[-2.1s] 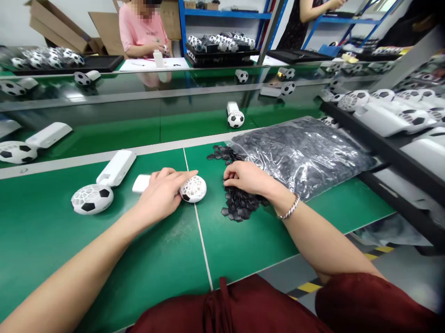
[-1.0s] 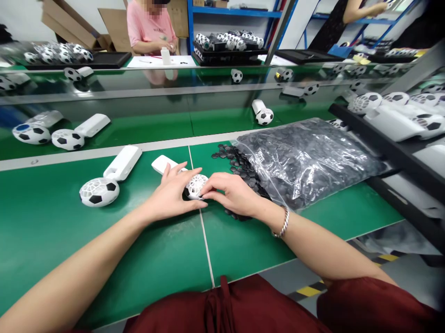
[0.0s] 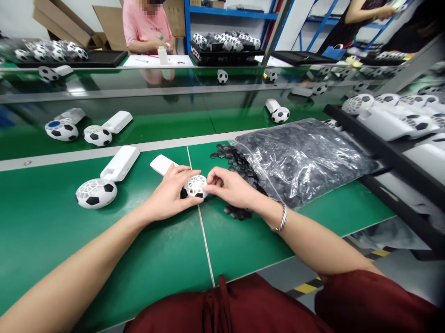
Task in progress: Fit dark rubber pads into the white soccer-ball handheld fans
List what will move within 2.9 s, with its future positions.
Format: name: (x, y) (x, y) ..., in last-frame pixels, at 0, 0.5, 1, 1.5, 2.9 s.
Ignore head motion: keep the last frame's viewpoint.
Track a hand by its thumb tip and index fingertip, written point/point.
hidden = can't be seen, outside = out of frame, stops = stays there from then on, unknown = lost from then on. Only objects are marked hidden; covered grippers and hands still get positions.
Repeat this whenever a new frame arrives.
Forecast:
left hand: (204, 201)/(202, 175) (206, 206)/(206, 178) (199, 206)/(210, 182) (205, 203)/(209, 182) (192, 207)/(201, 186)
right hand: (206, 186)/(212, 184) (230, 172)/(229, 171) (210, 196)/(207, 198) (203, 199)/(206, 191) (213, 182)/(211, 183)

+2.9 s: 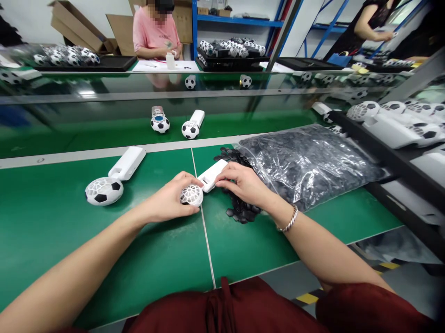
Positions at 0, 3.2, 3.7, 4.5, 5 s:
white soccer-ball handheld fan: (200, 188) (177, 126) stops
white soccer-ball handheld fan: hidden outside outside outside (23, 116)
left hand: (195, 208)/(204, 188) (75, 169)/(68, 170) (76, 170)/(69, 171) (80, 168)/(70, 164) (71, 139)/(59, 123)

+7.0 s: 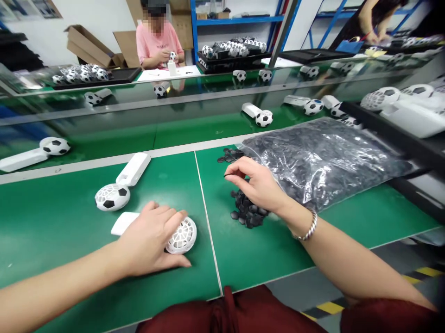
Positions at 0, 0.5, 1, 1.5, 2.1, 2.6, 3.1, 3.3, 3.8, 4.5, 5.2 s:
white soccer-ball handheld fan: (172, 233) (182, 199) (195, 197) (196, 194) (199, 192) (191, 192) (195, 192) stops
small dark rubber pad: (226, 176) (215, 190) (209, 205) (209, 204) (207, 201) (199, 201) (197, 203) (198, 204) hidden hidden hidden
small dark rubber pad: hidden hidden hidden hidden hidden (220, 189) (213, 199) (213, 201) (203, 205) hidden hidden
small dark rubber pad: hidden hidden hidden hidden hidden hidden hidden hidden (232, 193) (214, 196) (214, 199)
left hand: (191, 263)/(186, 220) (207, 206)/(197, 175) (214, 210)/(206, 176) (212, 206)/(208, 180) (206, 203)/(208, 178) (192, 197)/(208, 179) (217, 205)/(208, 183) (216, 203)/(210, 183) (209, 209)/(207, 181) (202, 209)/(215, 190) (204, 210)/(215, 190)
right hand: (229, 176)/(228, 178) (219, 189)/(217, 190) (212, 207)/(215, 205) (211, 206)/(219, 193) (238, 181)/(240, 181) (225, 187)/(219, 188) (213, 200)/(217, 197) (211, 202)/(212, 186) (236, 196)/(235, 194) (219, 196)/(213, 198) (217, 199)/(214, 199)

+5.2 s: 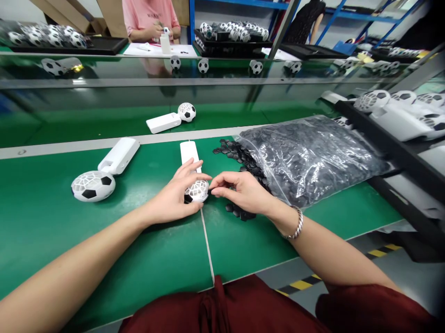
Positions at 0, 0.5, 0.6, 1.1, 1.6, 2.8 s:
small dark rubber pad: (210, 191) (205, 195) (204, 195) (204, 198) (195, 199) hidden
left hand: (199, 202)/(210, 181) (204, 199)/(210, 179) (203, 199)/(209, 180) (209, 204)/(210, 184) (199, 204)/(207, 180) (205, 200)/(207, 183)
right hand: (213, 191)/(210, 192) (206, 195)/(212, 194) (204, 195)/(212, 194) (231, 193)/(233, 190) (235, 193)/(233, 195) (206, 193)/(206, 193)

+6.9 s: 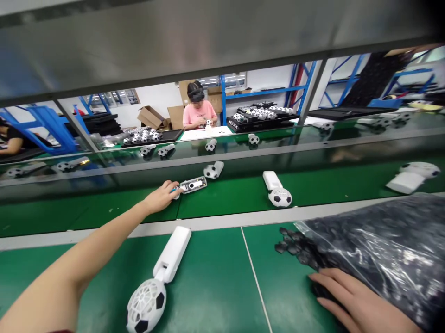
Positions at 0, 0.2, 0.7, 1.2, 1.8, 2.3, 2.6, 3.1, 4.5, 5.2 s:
white soccer-ball handheld fan: (159, 282) (159, 282) (159, 282) (159, 282) (166, 298) (221, 297) (204, 257) (236, 311) outside outside
soccer-ball fan with open handle: (186, 188) (201, 197) (255, 212) stops
white soccer-ball handheld fan: (213, 170) (213, 170) (248, 170) (263, 174) hidden hidden hidden hidden hidden hidden
small dark rubber pad: hidden hidden hidden hidden hidden (315, 304) (320, 311) outside outside outside
left hand: (170, 197)/(183, 190) (188, 204)/(196, 189) (250, 171)/(248, 164) (245, 193)/(246, 171) (158, 311)/(185, 289) outside/(216, 289) (207, 271)/(198, 256) outside/(236, 286) outside/(270, 290) outside/(268, 291)
right hand: (324, 296)/(308, 280) (322, 293)/(309, 278) (328, 304)/(320, 297) (340, 299)/(325, 300) (326, 299)/(314, 293) (321, 310)/(307, 298) (320, 314)/(314, 309) outside outside/(280, 298) outside/(274, 293)

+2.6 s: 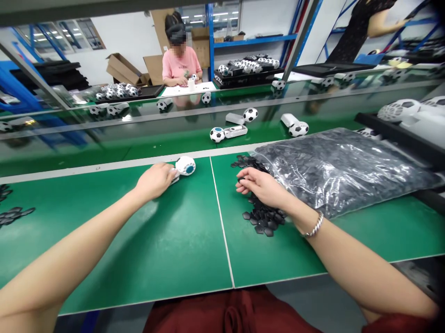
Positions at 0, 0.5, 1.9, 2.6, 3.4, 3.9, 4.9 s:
white soccer-ball handheld fan: (179, 170) (197, 189) (212, 196) (214, 195) (207, 192) (199, 191) (200, 190)
small dark rubber pad: (241, 179) (231, 187) (219, 192) (218, 193) (212, 195) (202, 193) (202, 192)
left hand: (180, 173)/(175, 172) (204, 198)/(199, 180) (217, 202)/(217, 177) (217, 203)/(216, 178) (207, 200)/(214, 177) (195, 196)/(207, 175) (193, 196)/(207, 176)
right hand: (240, 180)/(238, 180) (233, 188)/(233, 188) (220, 194)/(220, 175) (217, 195)/(218, 176) (230, 186)/(230, 173) (247, 218)/(244, 216) (225, 195)/(220, 191)

